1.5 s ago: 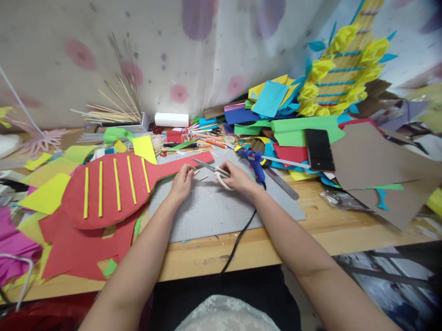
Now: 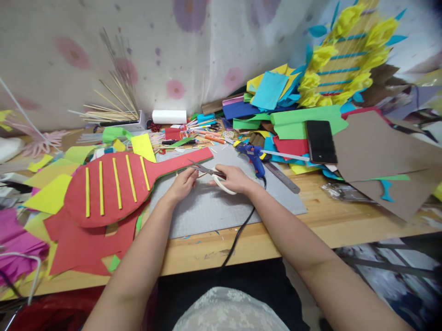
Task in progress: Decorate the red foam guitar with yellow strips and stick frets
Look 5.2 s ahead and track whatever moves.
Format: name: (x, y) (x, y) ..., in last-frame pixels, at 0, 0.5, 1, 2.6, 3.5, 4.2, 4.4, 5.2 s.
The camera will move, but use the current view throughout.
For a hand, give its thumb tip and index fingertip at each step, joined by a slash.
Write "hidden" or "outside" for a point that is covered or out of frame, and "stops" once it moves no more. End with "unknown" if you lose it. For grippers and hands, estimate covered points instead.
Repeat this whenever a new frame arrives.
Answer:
white-handled scissors: (212, 174) (212, 173) (210, 174) (210, 173) (227, 162) (224, 169) stops
small wooden stick: (198, 175) (198, 173) (196, 177) (196, 175) (192, 157) (202, 154) stops
left hand: (199, 171)/(200, 178) (199, 171)/(203, 175) (198, 170)/(199, 175) (198, 170)/(200, 177) (196, 156)/(193, 156) (187, 145)/(182, 143) (163, 148)/(160, 143) (164, 156)/(162, 151)
right hand: (209, 183)/(218, 179) (210, 179)/(222, 180) (206, 182)/(216, 179) (208, 181)/(218, 180) (228, 167)/(235, 157) (203, 159)/(198, 142) (205, 158)/(195, 141) (207, 157)/(197, 140)

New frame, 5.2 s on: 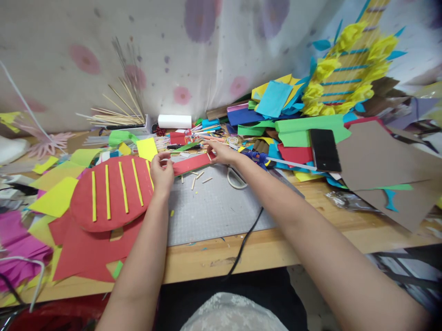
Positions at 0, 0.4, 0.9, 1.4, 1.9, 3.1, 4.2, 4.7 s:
red foam guitar with yellow strips: (124, 189) (121, 190) (116, 192) (112, 193) (115, 189) (114, 189) (117, 187) (117, 187)
green paper sheet: (309, 127) (309, 127) (309, 127) (309, 127) (309, 127) (309, 127) (309, 127) (323, 125)
small wooden stick: (209, 157) (208, 158) (208, 164) (204, 179) (203, 179) hidden hidden hidden
left hand: (170, 161)/(169, 156) (170, 161)/(169, 156) (190, 180)/(187, 165) (185, 171)/(181, 159) (188, 171)/(185, 156) (188, 161)/(187, 169) (174, 168)/(174, 172) (166, 167)/(167, 172)
right hand: (212, 162)/(202, 145) (210, 165)/(200, 147) (208, 168)/(203, 157) (204, 183)/(209, 177) (205, 180)/(208, 175) (207, 171)/(215, 173) (272, 135)/(276, 133) (271, 129)/(278, 124)

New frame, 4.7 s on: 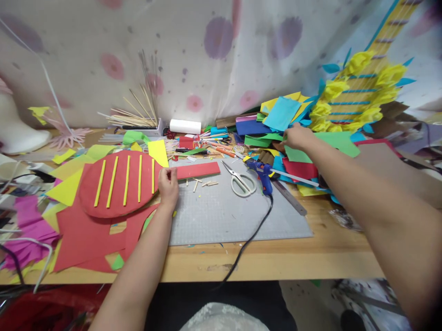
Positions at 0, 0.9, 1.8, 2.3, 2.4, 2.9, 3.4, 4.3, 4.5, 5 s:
green paper sheet: (328, 143) (232, 92) (184, 171) (181, 174) (182, 173) (183, 172) (187, 171) (192, 171) (193, 169) (191, 180)
left hand: (174, 168)/(174, 173) (186, 168)/(186, 167) (187, 175)/(184, 168) (189, 173)/(185, 168) (191, 175)/(188, 170) (182, 168)/(189, 166) (198, 174)/(197, 172) (191, 176)/(190, 172) (190, 175)/(189, 171) (186, 179)/(186, 174)
right hand: (277, 141)/(285, 137) (223, 70)/(234, 72) (214, 182)/(215, 164) (205, 190)/(205, 174) (203, 190)/(205, 173) (208, 183)/(203, 177) (202, 185)/(201, 176) (214, 177)/(210, 170) (216, 175)/(213, 167) (214, 175)/(212, 163)

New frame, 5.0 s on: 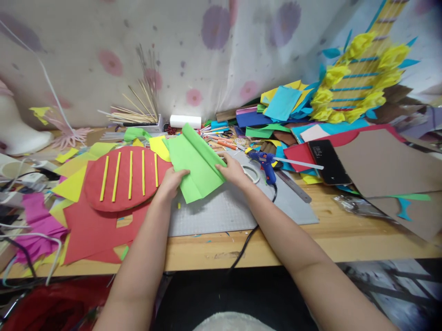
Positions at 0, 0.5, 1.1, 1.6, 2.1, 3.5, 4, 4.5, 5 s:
white-handled scissors: (249, 172) (249, 172) (249, 172) (239, 169) (244, 177) (225, 176) (215, 170) (214, 169) (204, 165)
green paper sheet: (195, 164) (186, 161) (184, 163) (185, 163) hidden (184, 162) (183, 161) stops
left hand: (188, 171)/(189, 166) (182, 172)/(183, 171) stops
right hand: (216, 166)/(214, 155) (211, 148)/(204, 144) (208, 156)/(209, 152) (242, 175)/(245, 173) (242, 182)/(244, 188) (224, 173)/(228, 188) (212, 166)/(219, 183) (212, 167)/(217, 181) (201, 159)/(208, 179)

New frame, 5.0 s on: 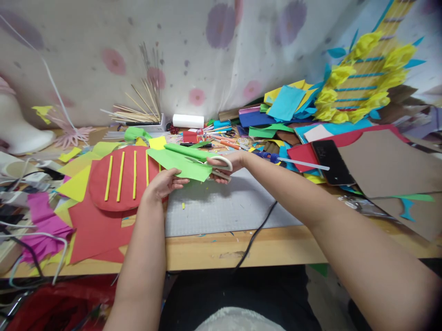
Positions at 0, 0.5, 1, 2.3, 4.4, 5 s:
white-handled scissors: (209, 165) (209, 163) (225, 167) (201, 161) hidden (220, 147)
green paper sheet: (184, 162) (182, 162) (186, 165) (179, 162) (181, 166) (120, 160)
left hand: (181, 173)/(182, 169) (181, 173)/(182, 169) (180, 170)/(181, 172) (178, 173)/(179, 171) (174, 173)/(175, 172) (139, 160)/(135, 155)
right hand: (206, 160)/(212, 179) (208, 164)/(216, 174) (225, 162)/(228, 181) (196, 159)/(208, 173) unknown

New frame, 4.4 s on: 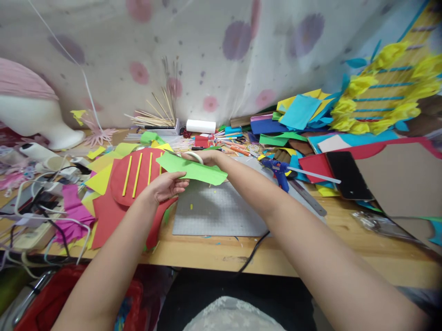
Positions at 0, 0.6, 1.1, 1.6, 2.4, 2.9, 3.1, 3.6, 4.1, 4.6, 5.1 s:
white-handled scissors: hidden (230, 153) (227, 189) stops
green paper sheet: (192, 169) (139, 160) (142, 172) (139, 174) (163, 161) (180, 164) (179, 164) (181, 167) stops
folded green paper offcut: hidden (207, 159) (207, 159) (196, 157) (270, 145) (320, 136) stops
left hand: (185, 175)/(187, 175) (155, 161)/(152, 156) (158, 169)/(152, 164) (158, 170)/(149, 163) (173, 165)/(171, 161) (186, 167)/(185, 162) (187, 167)/(185, 162) (189, 169)/(187, 168) (190, 169)/(188, 167) stops

